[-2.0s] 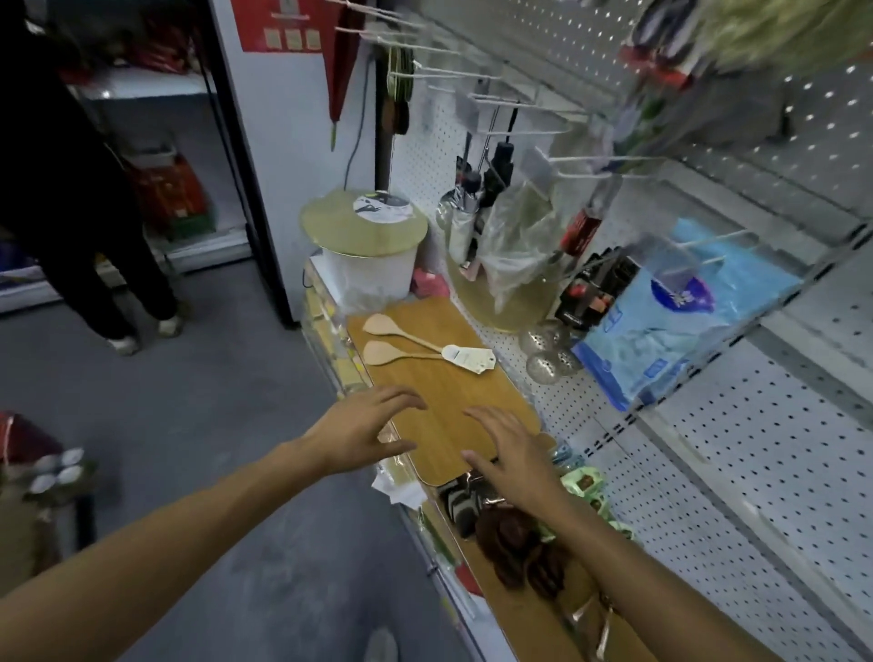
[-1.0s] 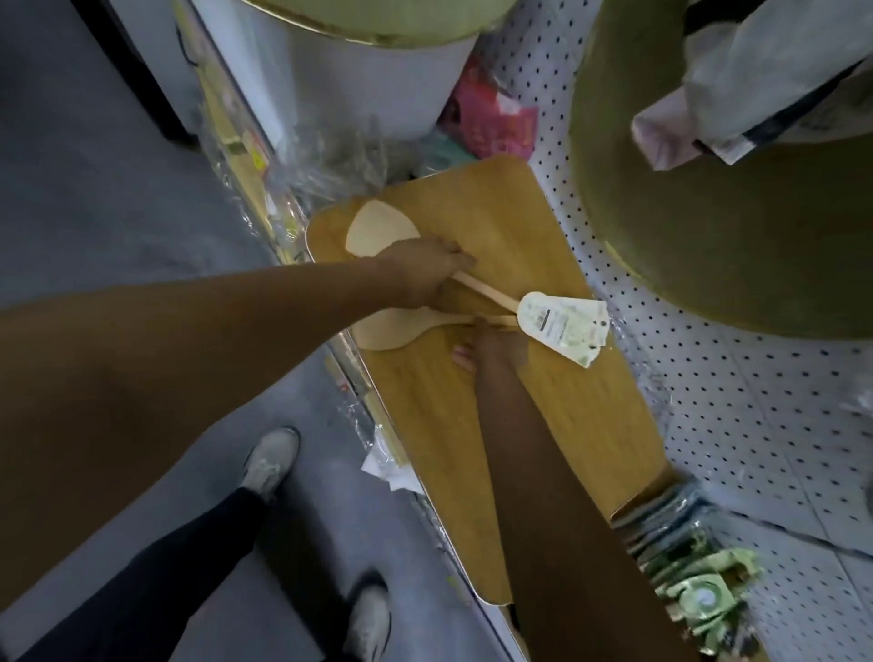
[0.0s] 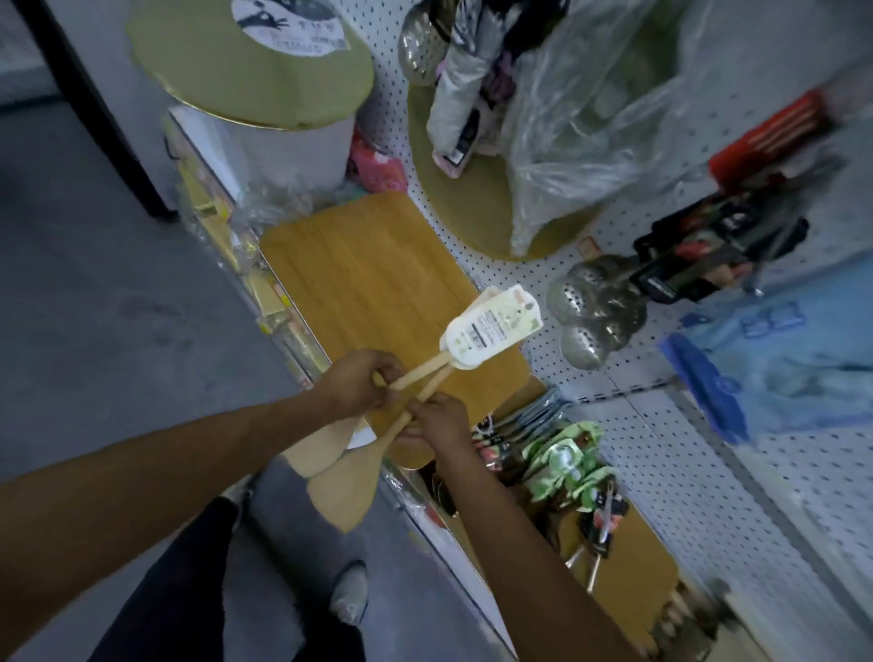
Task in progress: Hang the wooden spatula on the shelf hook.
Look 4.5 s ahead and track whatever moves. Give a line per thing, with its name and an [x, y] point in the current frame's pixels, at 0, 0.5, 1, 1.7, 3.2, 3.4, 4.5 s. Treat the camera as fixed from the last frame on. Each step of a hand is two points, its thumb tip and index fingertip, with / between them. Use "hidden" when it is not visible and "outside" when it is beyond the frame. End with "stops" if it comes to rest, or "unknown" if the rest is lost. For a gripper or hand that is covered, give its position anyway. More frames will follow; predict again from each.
light wooden spatula with white label: [416, 374] [577, 659] outside outside outside outside outside
light wooden spatula with white label: [413, 407] outside outside outside outside outside outside
left hand: [384, 400]/[396, 384] [489, 615]/[508, 616] outside outside outside outside outside
right hand: [402, 405]/[404, 407] [510, 626]/[511, 621] outside outside outside outside outside

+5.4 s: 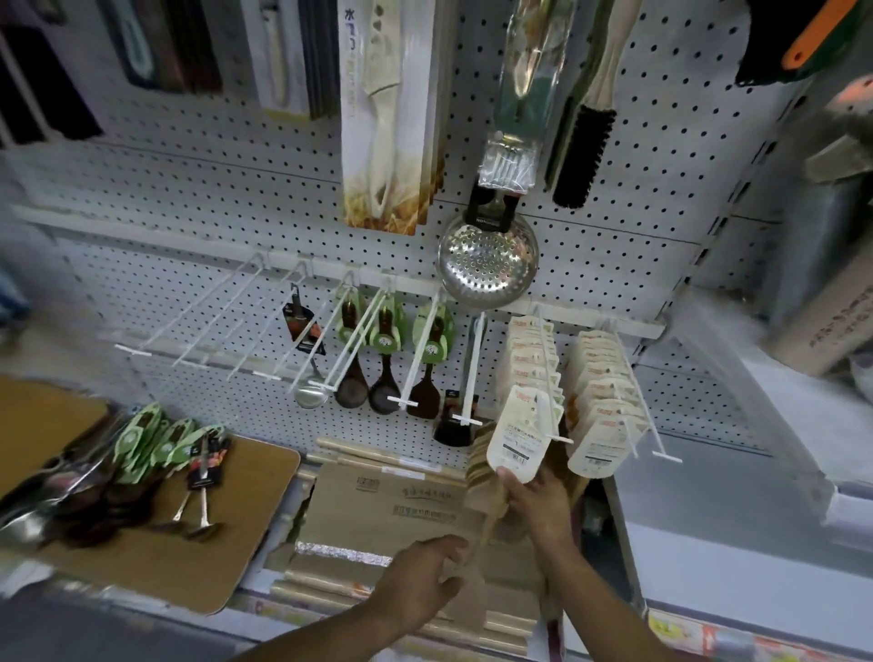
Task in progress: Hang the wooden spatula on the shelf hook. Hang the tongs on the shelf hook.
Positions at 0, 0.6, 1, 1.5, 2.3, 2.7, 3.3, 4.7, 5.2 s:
light wooden spatula with white label: [496, 505] [507, 465] stops
metal turner with blue-tipped handle: hidden hidden hidden hidden [61, 465] [61, 449] [61, 422] [134, 470] [327, 534]
metal turner with blue-tipped handle: hidden hidden hidden hidden hidden hidden [35, 426] [206, 491] [394, 548]
left hand: [461, 579]/[469, 543] [227, 509]/[242, 477] outside outside [74, 456]/[83, 444] unknown
right hand: [500, 474]/[509, 462] [292, 510]/[285, 483] [30, 506]/[40, 476] outside unknown

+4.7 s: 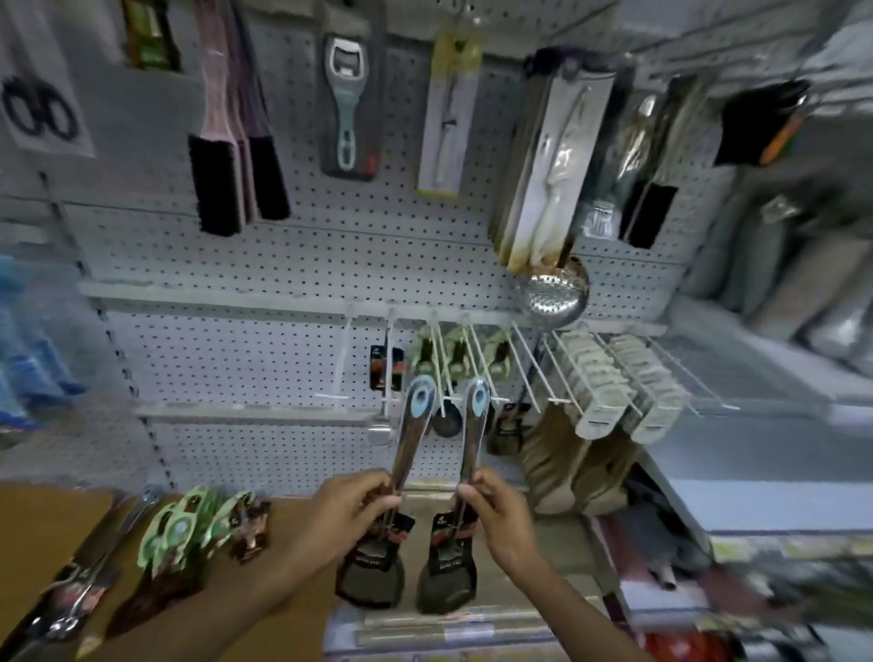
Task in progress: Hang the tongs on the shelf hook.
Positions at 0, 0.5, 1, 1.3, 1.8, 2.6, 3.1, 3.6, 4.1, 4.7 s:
metal turner with blue-tipped handle: [396, 489] [543, 512] [593, 507] [593, 507] [586, 504] [587, 494] [589, 490] [576, 473] [565, 447] [554, 405]
metal turner with blue-tipped handle: [464, 491] [584, 512] [583, 495] [576, 474] [554, 422] [548, 397] stops
left hand: [404, 499]/[394, 508] [544, 523]/[530, 530] [600, 517]/[576, 520] [595, 517]/[572, 519] [589, 507]/[572, 513] [580, 511]/[574, 511] [578, 514]/[579, 513] [564, 490]/[565, 496] [553, 461]/[558, 466] [512, 462]/[511, 437]
right hand: [462, 489]/[471, 506] [578, 501]/[591, 517] [576, 495]/[589, 510] [570, 465]/[576, 484] [549, 424]/[548, 436] [578, 476]/[568, 472] [579, 455]/[574, 461] [569, 437]/[563, 440] [560, 409]/[554, 411] [536, 447]/[529, 432]

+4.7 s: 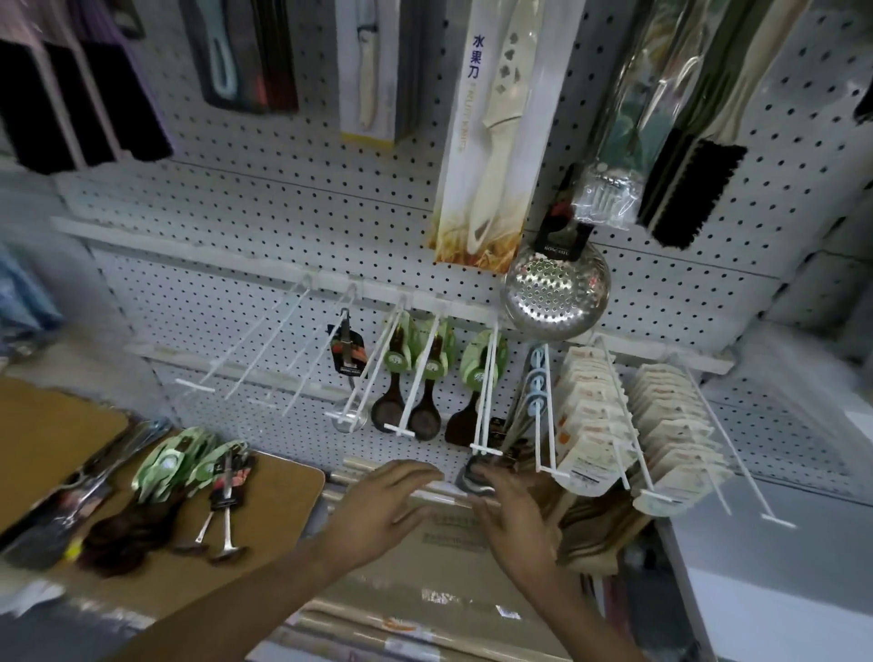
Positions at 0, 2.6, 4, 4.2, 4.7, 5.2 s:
metal turner with blue-tipped handle: hidden [102, 485] [28, 476] [105, 499] [317, 526] [373, 566]
metal turner with blue-tipped handle: hidden [122, 481] [73, 487] [156, 503] [390, 553] [488, 580]
left hand: [430, 506]/[442, 472] [96, 472]/[105, 471] outside [43, 526]/[56, 517] [300, 553]/[304, 549] [374, 584]/[371, 584]
right hand: [470, 494]/[471, 470] [103, 474]/[100, 477] outside [69, 506]/[39, 541] [355, 563]/[348, 591] [475, 581]/[484, 606]

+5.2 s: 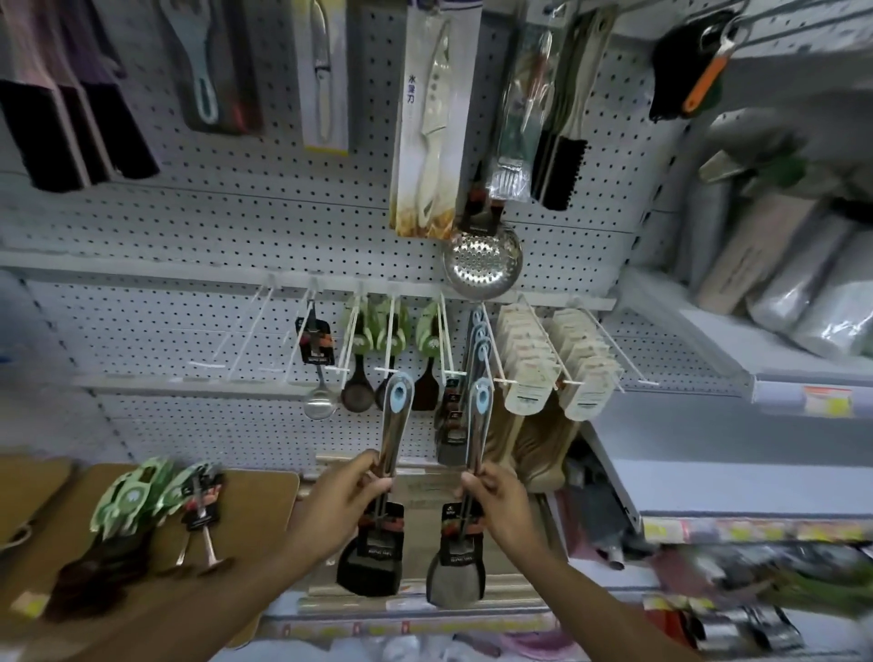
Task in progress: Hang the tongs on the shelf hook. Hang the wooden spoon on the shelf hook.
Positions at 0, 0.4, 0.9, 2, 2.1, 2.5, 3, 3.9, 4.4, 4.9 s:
metal turner with blue-tipped handle: [383, 480] [401, 490] [411, 489] [471, 485] [471, 481] [467, 465] [476, 430] stops
metal turner with blue-tipped handle: [471, 485] [478, 478] [475, 445] [470, 415] stops
left hand: [392, 476]/[388, 483] [415, 479]/[408, 486] [424, 481]/[420, 486] [474, 495]/[477, 492] [472, 491]/[477, 490] [468, 471]/[469, 473] [447, 456]/[446, 429] [238, 496]/[243, 446] outside outside
right hand: [463, 473]/[472, 492] [473, 460]/[472, 477] [471, 426]/[474, 440] [487, 424]/[487, 440] [485, 424]/[485, 438] [482, 406]/[486, 427] [475, 442]/[479, 420] [275, 484]/[276, 447] [32, 580]/[50, 535] [24, 556]/[41, 542]

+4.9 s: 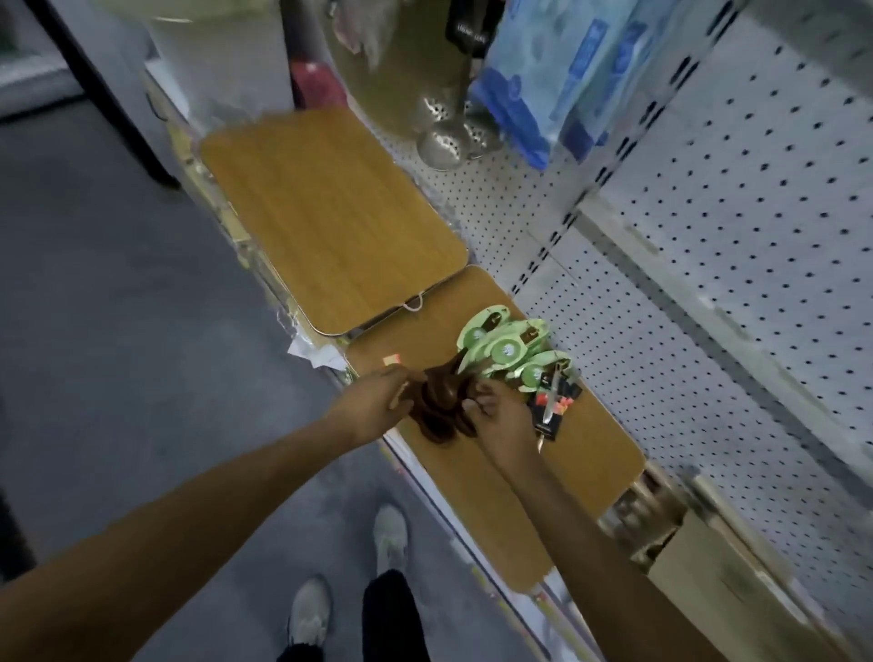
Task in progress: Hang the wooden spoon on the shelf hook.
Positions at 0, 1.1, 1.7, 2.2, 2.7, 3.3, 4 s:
dark wooden spatula with green label: [457, 359] [448, 348] [492, 303] [647, 464] outside outside outside
dark wooden spatula with green label: hidden [451, 344] [492, 313] [816, 592] hidden hidden outside
left hand: [407, 405]/[421, 380] [441, 355]/[443, 348] [477, 322]/[476, 318] [643, 505]/[686, 536] outside outside outside
right hand: [461, 406]/[470, 391] [446, 353]/[440, 351] [479, 319]/[472, 319] [663, 482]/[681, 468] outside outside outside

